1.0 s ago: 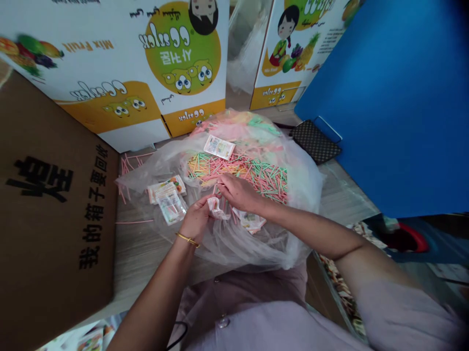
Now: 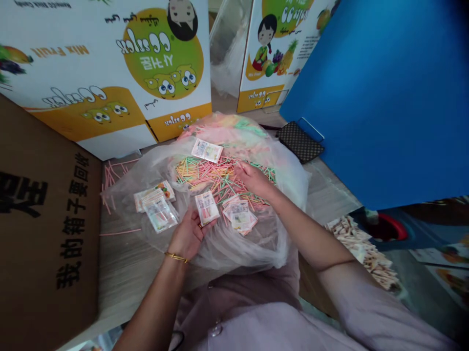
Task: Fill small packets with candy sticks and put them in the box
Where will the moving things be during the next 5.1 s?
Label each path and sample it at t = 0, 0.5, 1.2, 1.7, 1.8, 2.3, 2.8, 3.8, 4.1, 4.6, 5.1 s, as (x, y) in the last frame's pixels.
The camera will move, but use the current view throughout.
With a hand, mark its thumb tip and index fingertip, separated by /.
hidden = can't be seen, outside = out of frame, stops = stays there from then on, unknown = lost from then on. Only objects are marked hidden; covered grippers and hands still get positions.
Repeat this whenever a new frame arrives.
small printed candy packet: (207, 208) (193, 208) (199, 205) (203, 205) (205, 205) (206, 207) (208, 204) (208, 204) (209, 205) (212, 208) (209, 213)
bunch of pink candy sticks: (239, 168) (213, 184) (222, 176) (212, 190) (212, 191) (211, 191) (220, 170) (217, 181) (216, 190) (214, 211) (212, 215)
left hand: (195, 203)/(207, 200) (193, 209)/(194, 209) (201, 207)/(203, 208) (204, 211)/(206, 207) (207, 212)/(210, 206) (215, 212)/(214, 204) (213, 209)/(213, 202) (209, 208)/(214, 204) (210, 210)/(216, 208) (209, 207)/(213, 203) (215, 213)/(213, 204)
right hand: (232, 168)/(236, 175) (214, 182)/(213, 181) (216, 179)/(224, 184) (214, 193)/(214, 194) (212, 194)/(209, 191) (204, 193)/(196, 194) (211, 169)/(211, 180) (211, 170)/(203, 190) (210, 173)/(199, 195) (204, 186)/(191, 188) (199, 195)/(189, 199)

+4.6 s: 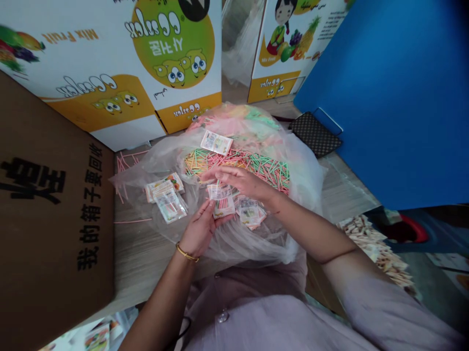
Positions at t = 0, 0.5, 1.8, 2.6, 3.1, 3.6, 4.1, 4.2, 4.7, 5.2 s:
small printed candy packet: (222, 201) (219, 206) (220, 213) (197, 219) (168, 211) (169, 206) stops
small printed candy packet: (251, 213) (251, 213) (251, 213) (251, 213) (251, 213) (246, 207) (233, 214) (222, 217) (215, 205) (217, 194)
left hand: (218, 200)/(222, 196) (224, 206)/(222, 197) (222, 215)/(226, 206) (205, 218)/(204, 209) (194, 233)/(185, 219) (198, 225)/(192, 214) (231, 216)/(234, 213) (224, 216)/(226, 214) (216, 206)/(216, 202) (216, 197)/(217, 198)
right hand: (213, 179)/(200, 180) (208, 188)/(198, 191) (228, 201)/(225, 204) (201, 209)/(201, 208) (182, 186)/(183, 188) (252, 199)/(253, 198) (235, 204)/(233, 206) (245, 187)/(244, 191) (261, 188)/(263, 179) (266, 157)/(264, 159)

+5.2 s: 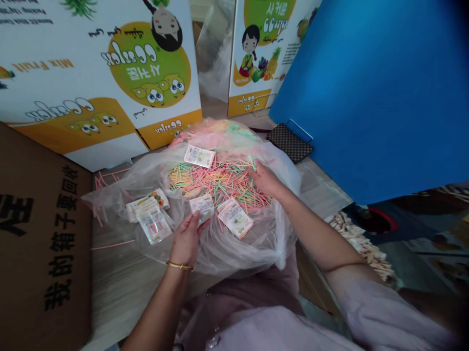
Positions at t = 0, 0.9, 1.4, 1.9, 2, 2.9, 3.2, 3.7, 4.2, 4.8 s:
small printed candy packet: (202, 208) (198, 200) (200, 201) (206, 203) (208, 203) (205, 205) (205, 204) (202, 208) (158, 227) (152, 226)
bunch of mostly green candy sticks: (252, 164) (210, 183) (218, 164) (223, 160) (224, 159) (210, 184) (207, 200) (202, 211) hidden hidden
left hand: (201, 210)/(203, 211) (199, 203)/(199, 204) (198, 207)/(201, 202) (203, 210)/(206, 203) (204, 210)/(207, 204) (201, 208)/(205, 204) (200, 206)/(204, 200) (205, 213)/(205, 206) (153, 248)/(152, 244) (178, 244)/(175, 241)
right hand: (247, 168)/(246, 169) (200, 190)/(200, 188) (202, 165)/(207, 177) (217, 142)/(218, 169) (216, 142)/(217, 168) (194, 186)/(190, 202) (194, 183)/(185, 196) (209, 164)/(206, 149) (155, 224)/(164, 226) (233, 206)/(239, 203)

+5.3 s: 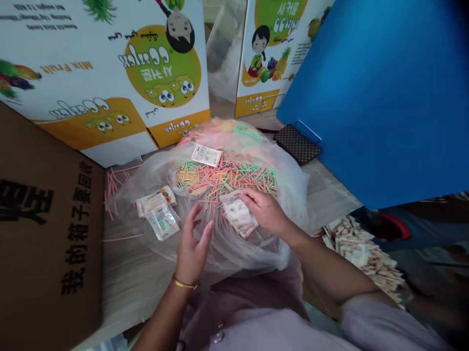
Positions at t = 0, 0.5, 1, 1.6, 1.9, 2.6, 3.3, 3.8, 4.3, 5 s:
small printed candy packet: (237, 211) (194, 213) (191, 210) (188, 210) (187, 206) (191, 204) (199, 205) (197, 207) (196, 210) (194, 213)
bunch of mostly yellow candy sticks: hidden hidden hidden (210, 177) (208, 182) (202, 194) (212, 181) (202, 197) (201, 212) hidden
left hand: (211, 222)/(201, 205) (193, 214)/(192, 222) (185, 212)/(186, 215) (188, 210)/(192, 208) (191, 209)/(193, 210) (194, 207)/(197, 206) (198, 210)/(201, 206) (195, 209)/(199, 204) (205, 213)/(204, 206) (199, 216)/(204, 211)
right hand: (240, 197)/(234, 200) (189, 181)/(186, 185) (187, 173)/(184, 177) (199, 168)/(198, 168) unknown

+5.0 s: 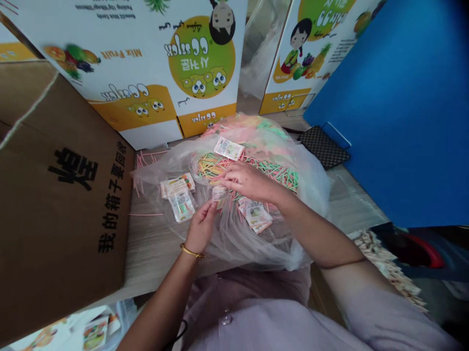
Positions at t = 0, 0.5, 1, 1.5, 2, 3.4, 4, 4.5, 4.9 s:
small printed candy packet: (219, 197) (224, 201) (215, 205) (182, 206) stops
small printed candy packet: (256, 214) (256, 214) (256, 214) (256, 214) (255, 210) (242, 201) (236, 190) stops
bunch of mixed-color candy sticks: hidden hidden hidden hidden hidden hidden (272, 170) (233, 188) (244, 167)
left hand: (220, 202)/(224, 198) (223, 205)/(227, 202) (222, 208)/(219, 202) (200, 228)/(199, 220) (205, 221)/(204, 218) (229, 202)/(226, 202) (227, 196)/(226, 197) (228, 193)/(224, 197) (225, 197)/(225, 195)
right hand: (222, 183)/(224, 189) (224, 190)/(225, 194) (216, 191)/(217, 192) (187, 196)/(186, 194) (260, 205)/(264, 206) (274, 176)/(270, 176) (268, 172)/(263, 167) (230, 188)/(228, 185) (235, 164)/(241, 178)

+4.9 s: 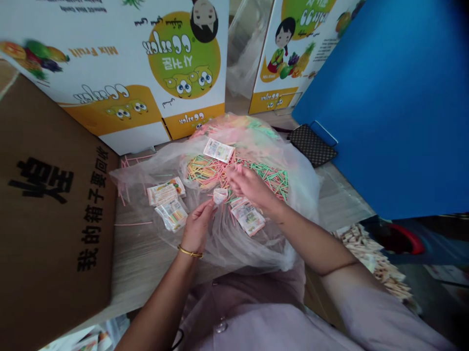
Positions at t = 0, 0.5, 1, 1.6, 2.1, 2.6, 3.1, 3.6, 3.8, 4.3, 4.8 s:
small printed candy packet: (220, 197) (222, 197) (223, 198) (221, 206) (205, 206) (215, 206) (219, 208) (216, 213) (210, 217) (174, 215) (175, 212)
bunch of mixed-color candy sticks: (233, 171) (230, 176) (225, 189) (221, 208) (205, 210) hidden hidden hidden hidden hidden hidden
left hand: (216, 202)/(216, 200) (217, 204)/(218, 200) (217, 202)/(219, 200) (223, 209)/(221, 202) (206, 213)/(205, 210) (212, 213)/(213, 208) (217, 216)/(218, 208) (220, 218)/(219, 210) (208, 219)/(208, 212) (197, 241)/(194, 227) (197, 233)/(195, 225)
right hand: (223, 169)/(231, 182) (232, 153)/(233, 178) (218, 179)/(209, 195) (213, 196)/(202, 185) (252, 177)/(251, 180) (248, 176)/(245, 178) (222, 199)/(212, 199) (211, 203)/(199, 193) (205, 206)/(204, 205) (198, 188)/(198, 192) (253, 203)/(255, 207)

